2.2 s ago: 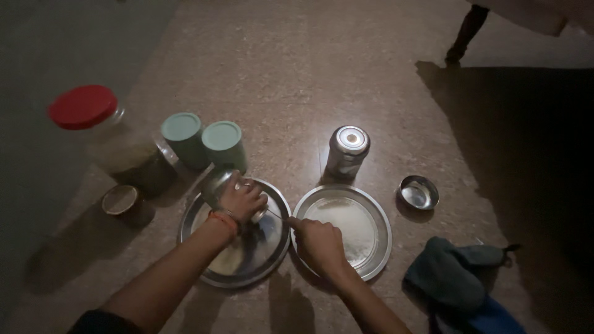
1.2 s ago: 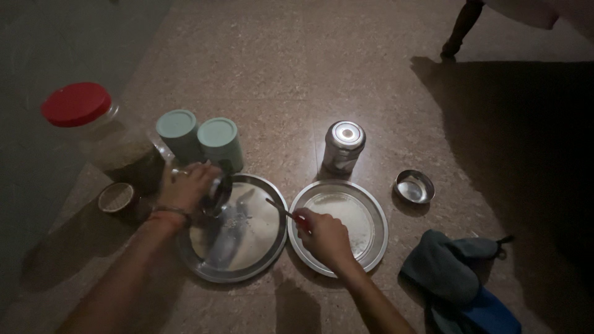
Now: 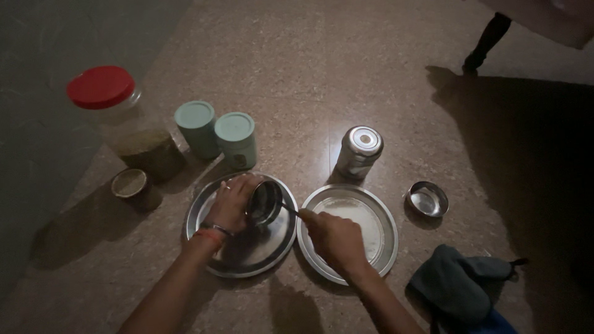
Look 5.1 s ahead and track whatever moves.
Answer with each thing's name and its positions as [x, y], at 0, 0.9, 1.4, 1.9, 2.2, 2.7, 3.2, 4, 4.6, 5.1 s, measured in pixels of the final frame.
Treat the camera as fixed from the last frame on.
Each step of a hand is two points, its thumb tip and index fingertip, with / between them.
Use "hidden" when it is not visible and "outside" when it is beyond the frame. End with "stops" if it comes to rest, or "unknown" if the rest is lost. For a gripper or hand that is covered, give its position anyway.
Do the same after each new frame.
steel canister: [254, 203] [260, 205] [265, 202] stops
red-handled knife: [292, 211] [276, 222] [278, 224] [270, 229] [282, 220] [274, 228] [275, 224] [278, 222] [274, 224] [273, 228]
left hand: [245, 211]/[261, 180] [256, 212]/[268, 191] [258, 209]/[273, 191] [255, 202]/[274, 190] [255, 212]/[275, 190] [257, 214]/[278, 187] [257, 213]/[276, 188] [254, 215]/[274, 187] [256, 208]/[274, 186] [256, 201]/[274, 188]
right hand: [310, 226]/[299, 212] [290, 241]/[279, 221] [288, 245]/[281, 228] [276, 244]/[272, 229] [297, 240]/[288, 220] [284, 244]/[278, 228] [287, 249]/[281, 227] [291, 240]/[282, 223] [290, 245]/[277, 221] [291, 249]/[276, 227]

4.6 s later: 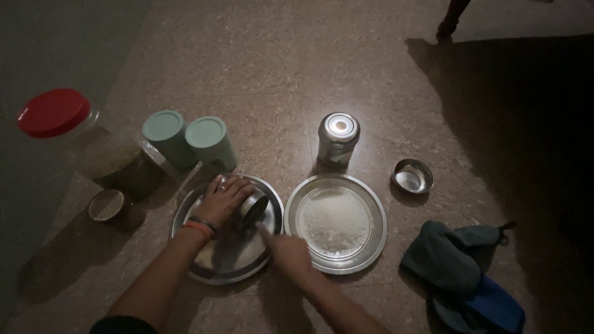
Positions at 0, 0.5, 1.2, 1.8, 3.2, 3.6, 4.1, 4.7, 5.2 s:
steel canister: [245, 201] [245, 205] [245, 203] [230, 210] [265, 214] [269, 213] [272, 211] [271, 209] [276, 210]
red-handled knife: [257, 225] [257, 230] [251, 227] [253, 208] [288, 224] [297, 216] [297, 211] [313, 204] [300, 220]
left hand: [237, 212]/[252, 187] [237, 205]/[253, 189] [236, 212]/[252, 189] [240, 228]/[219, 187] [268, 224]/[269, 197] [272, 227]/[273, 192] [272, 225]/[275, 186] [274, 222]/[270, 185] [280, 226]/[276, 184]
right hand: [276, 244]/[260, 222] [278, 248]/[260, 228] [264, 245]/[254, 228] [266, 218]/[259, 208] [307, 232]/[288, 218] [326, 223]/[302, 215] [322, 217]/[296, 206] [338, 210]/[329, 200] [321, 229]/[311, 218]

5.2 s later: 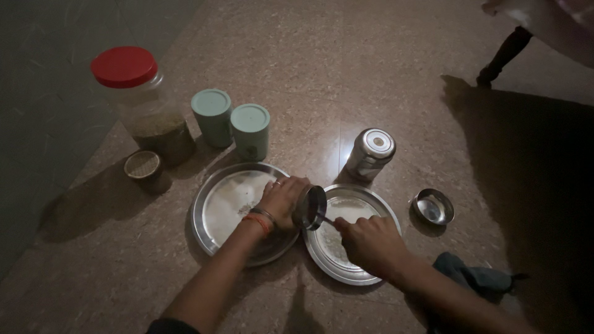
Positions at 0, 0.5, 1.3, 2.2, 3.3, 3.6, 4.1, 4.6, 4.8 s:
steel canister: [303, 206] [255, 188] [226, 184] [240, 181] [239, 191] [239, 196] [243, 204] [250, 204] [250, 202]
red-handled knife: [328, 221] [326, 187] [302, 206] [285, 217] [297, 203] [282, 212] [270, 214] [265, 210] [263, 216]
left hand: [303, 222]/[309, 181] [254, 216]/[268, 164] [265, 193]/[265, 182] [246, 209]/[226, 157] [243, 213]/[226, 167] [237, 214]/[234, 174] [243, 210]/[250, 185] [246, 215]/[256, 181] [249, 215]/[254, 177]
right hand: [347, 234]/[338, 222] [339, 204]/[338, 187] [293, 227]/[296, 215] [282, 236]/[293, 233] [295, 219]/[297, 215] [294, 220]/[294, 219] [282, 226]/[280, 217] [272, 220]/[270, 216] [274, 220]/[270, 218]

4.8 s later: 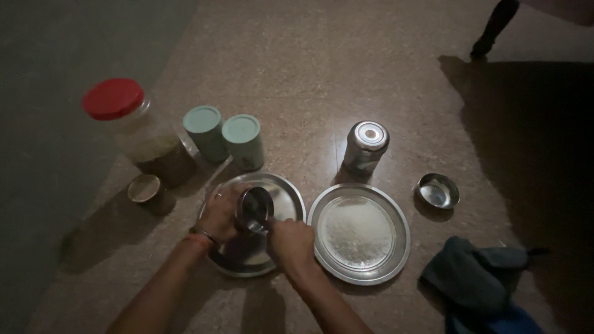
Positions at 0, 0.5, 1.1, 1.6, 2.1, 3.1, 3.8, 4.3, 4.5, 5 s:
red-handled knife: [265, 224] [267, 214] [268, 206] [268, 210] [268, 199] [269, 207] [271, 204] [269, 205] [270, 202] [275, 203]
right hand: [275, 227]/[272, 224] [274, 221]/[272, 219] [275, 220]/[272, 215] [273, 217]/[273, 212] [276, 212]/[273, 202] [285, 221]/[279, 210] [284, 219]/[277, 206] [283, 219]/[276, 208] [282, 217]/[275, 202] [287, 217]/[284, 207]

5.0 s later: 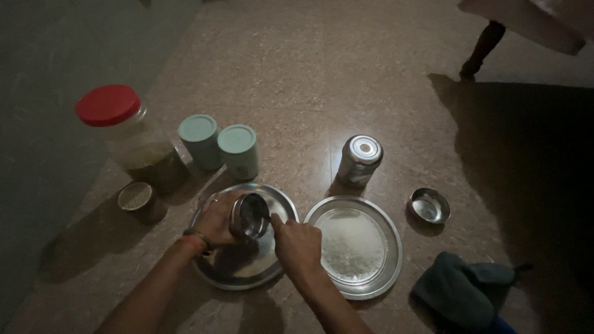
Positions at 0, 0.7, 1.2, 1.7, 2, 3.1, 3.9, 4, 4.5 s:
red-handled knife: [268, 216] [269, 215] [268, 217] [257, 213] [266, 215] [263, 209] [261, 210] [254, 211] [273, 220]
right hand: [280, 230]/[277, 220] [280, 230]/[273, 215] [280, 234]/[273, 216] [267, 230]/[262, 213] [280, 231]/[272, 215] [273, 227]/[266, 208] [272, 227]/[264, 209] [265, 227]/[258, 209] [285, 232]/[283, 226]

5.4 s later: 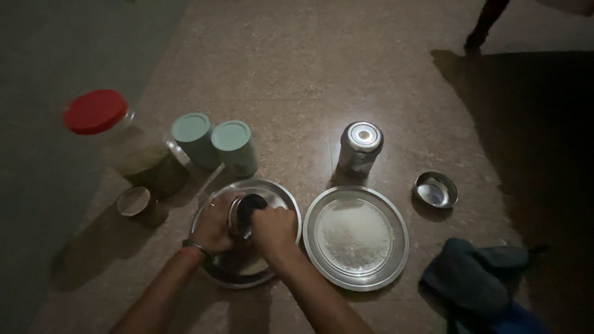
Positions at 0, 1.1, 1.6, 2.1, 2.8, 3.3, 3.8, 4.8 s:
red-handled knife: hidden hidden [269, 222] [264, 238] [261, 238] [260, 236] [261, 237] hidden
right hand: [258, 229]/[261, 227] [266, 219]/[271, 217] [283, 226]/[283, 227] [288, 238]/[277, 237] [278, 235]/[283, 238] [277, 228]/[279, 232] [276, 232]/[279, 234] [279, 237]/[277, 236]

